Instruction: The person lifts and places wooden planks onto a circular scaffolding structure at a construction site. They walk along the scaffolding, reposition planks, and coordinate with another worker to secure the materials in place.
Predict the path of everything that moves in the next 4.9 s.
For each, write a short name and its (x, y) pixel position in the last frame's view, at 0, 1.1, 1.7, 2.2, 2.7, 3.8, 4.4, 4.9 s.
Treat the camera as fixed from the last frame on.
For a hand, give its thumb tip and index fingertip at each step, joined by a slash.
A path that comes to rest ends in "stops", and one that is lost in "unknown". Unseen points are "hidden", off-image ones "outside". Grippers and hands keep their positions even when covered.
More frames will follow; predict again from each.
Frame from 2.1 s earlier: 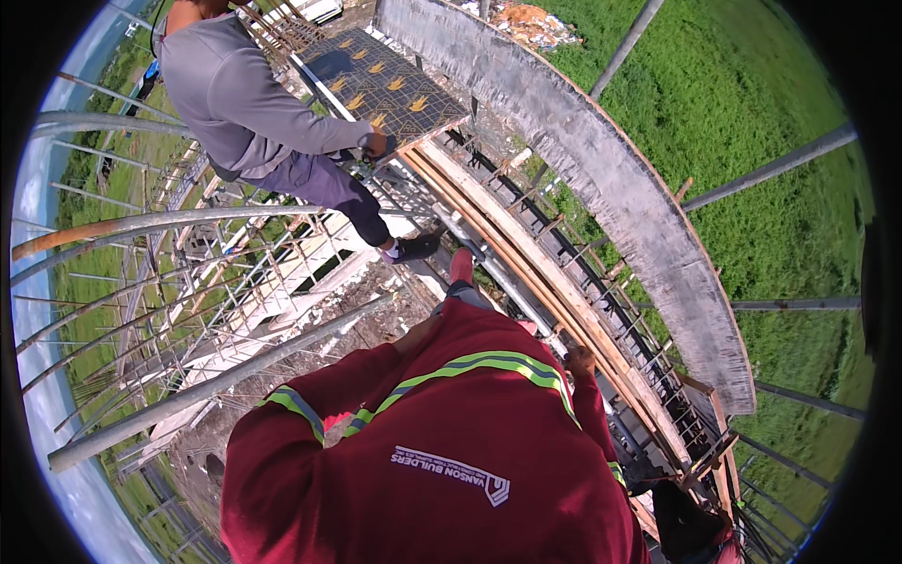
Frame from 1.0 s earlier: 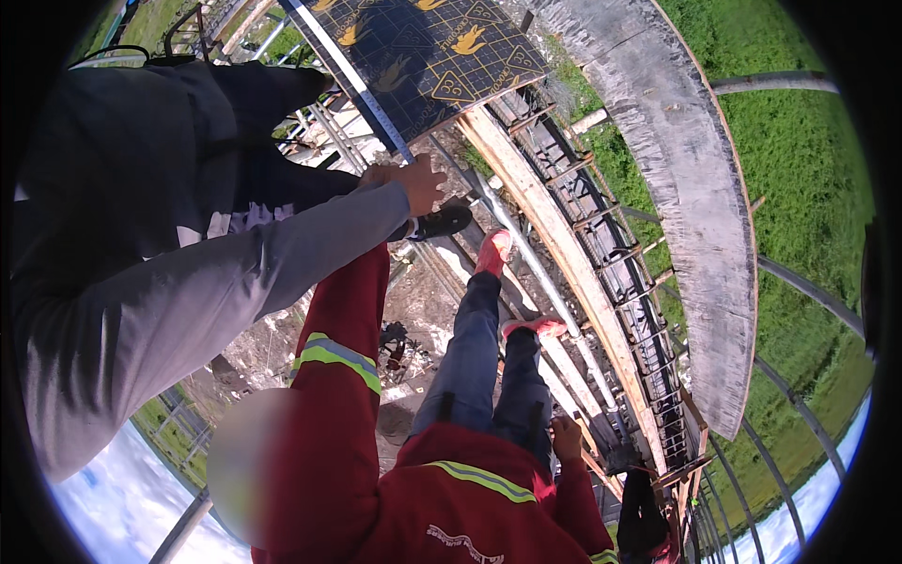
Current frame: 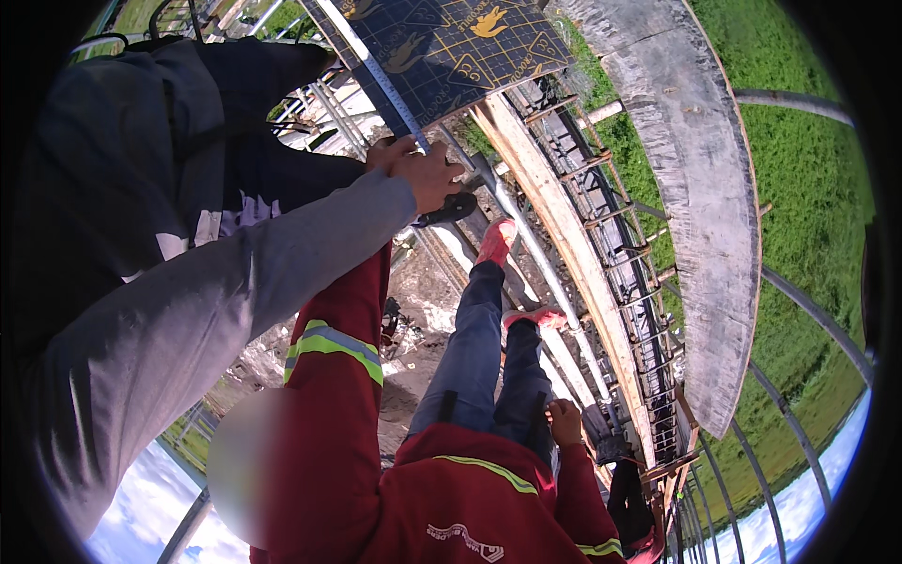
left hand: (420, 145)/(439, 148) (405, 114)/(410, 119) (410, 141)/(419, 141) (493, 290)/(486, 275) (489, 299)/(481, 283) (468, 322)/(462, 313) (462, 330)/(459, 314) (464, 294)/(460, 280)
right hand: (552, 405)/(549, 410) (549, 393)/(545, 394) (550, 385)/(544, 386) (573, 396)/(568, 391) (603, 389)/(598, 385) (602, 369)/(599, 366) (591, 391)/(586, 389) (568, 408)/(561, 405)

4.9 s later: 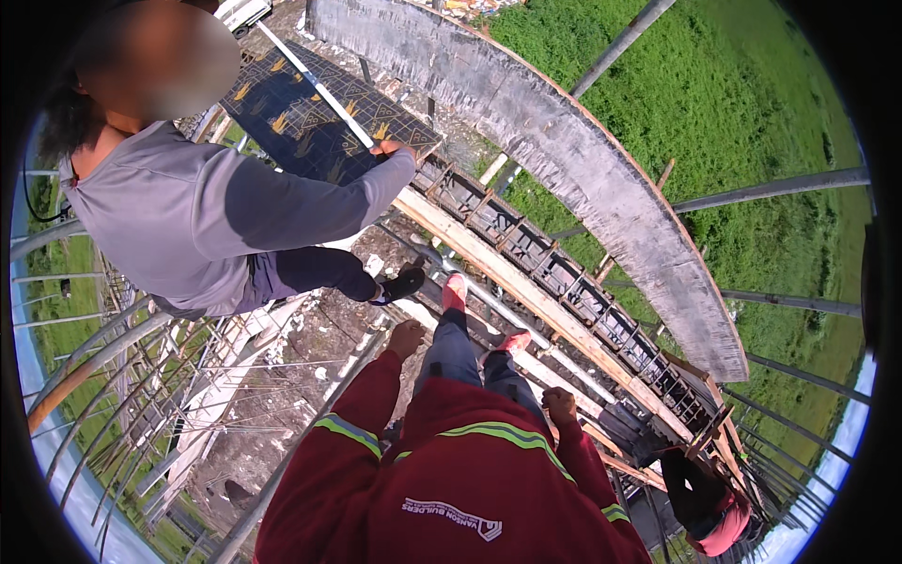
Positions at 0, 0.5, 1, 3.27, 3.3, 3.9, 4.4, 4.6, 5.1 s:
left hand: (424, 329)/(420, 324) (409, 303)/(407, 301) (413, 346)/(412, 341) (509, 290)/(504, 284) (514, 296)/(509, 291) (605, 352)/(604, 347) (593, 346)/(589, 341) (604, 382)/(601, 380) (643, 397)/(655, 378)
right hand: (549, 395)/(543, 396) (560, 364)/(553, 362) (572, 346)/(569, 349) (555, 434)/(552, 429) (558, 435)/(555, 430) (585, 460)/(582, 456) (582, 471)/(579, 468) (610, 462)/(606, 460) (625, 457)/(626, 462)

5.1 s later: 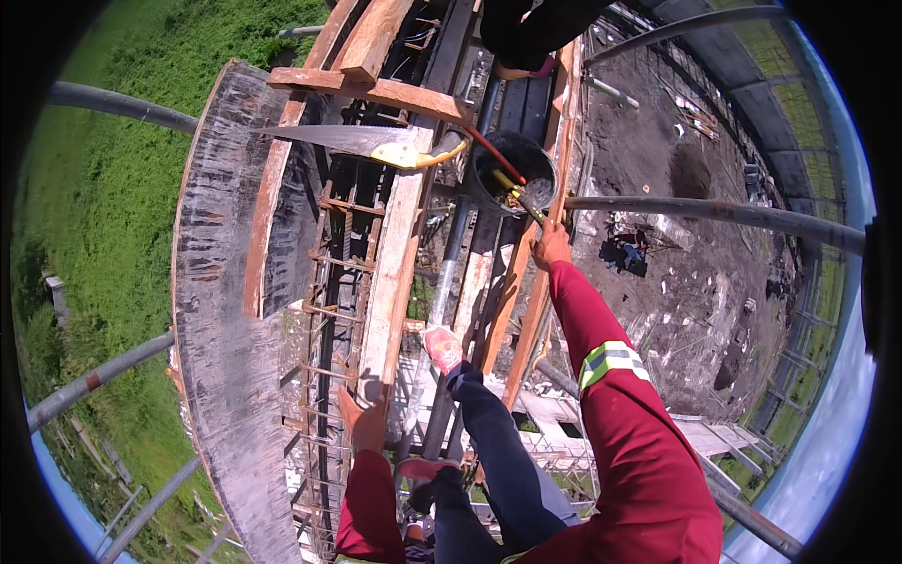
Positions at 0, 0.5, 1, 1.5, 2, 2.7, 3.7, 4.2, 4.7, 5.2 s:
claw hammer with yellow and black handle: (521, 199) (517, 189) (522, 174) (534, 198) (589, 201) (577, 269) outside outside (392, 440) (396, 412)
left hand: (379, 398)/(340, 387) (383, 402)/(349, 391) (387, 395)/(353, 385) (388, 393)/(356, 380) (384, 418)/(351, 408) (428, 459)/(417, 449) (329, 555)/(332, 552) outside/(347, 559) (380, 556)/(392, 553) (371, 558)/(381, 558)
right hand: (534, 240)/(547, 221) (536, 210)/(546, 213) (557, 177)/(564, 193) (563, 211)/(569, 224) (587, 180)/(593, 171) (600, 251)/(596, 248) outside outside (433, 436)/(441, 420) (428, 407)/(439, 388)

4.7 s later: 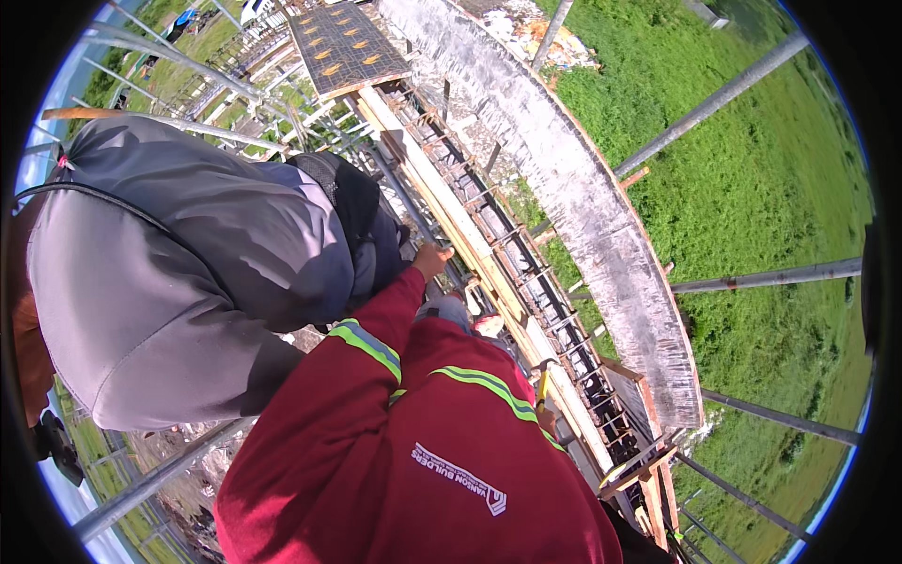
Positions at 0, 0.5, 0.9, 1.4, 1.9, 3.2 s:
claw hammer with yellow and black handle: (544, 385) (543, 385) hidden hidden hidden (459, 182)
left hand: (455, 252)/(444, 259) (453, 231)/(436, 228) (389, 197)/(394, 184) (327, 189)/(325, 192) (252, 247)/(251, 240) (137, 235)/(138, 259)
right hand: (529, 409)/(530, 417) (531, 404)/(531, 413) (547, 392)/(544, 401) (565, 373)/(565, 382) (569, 348)/(571, 356) (467, 199)/(476, 202)

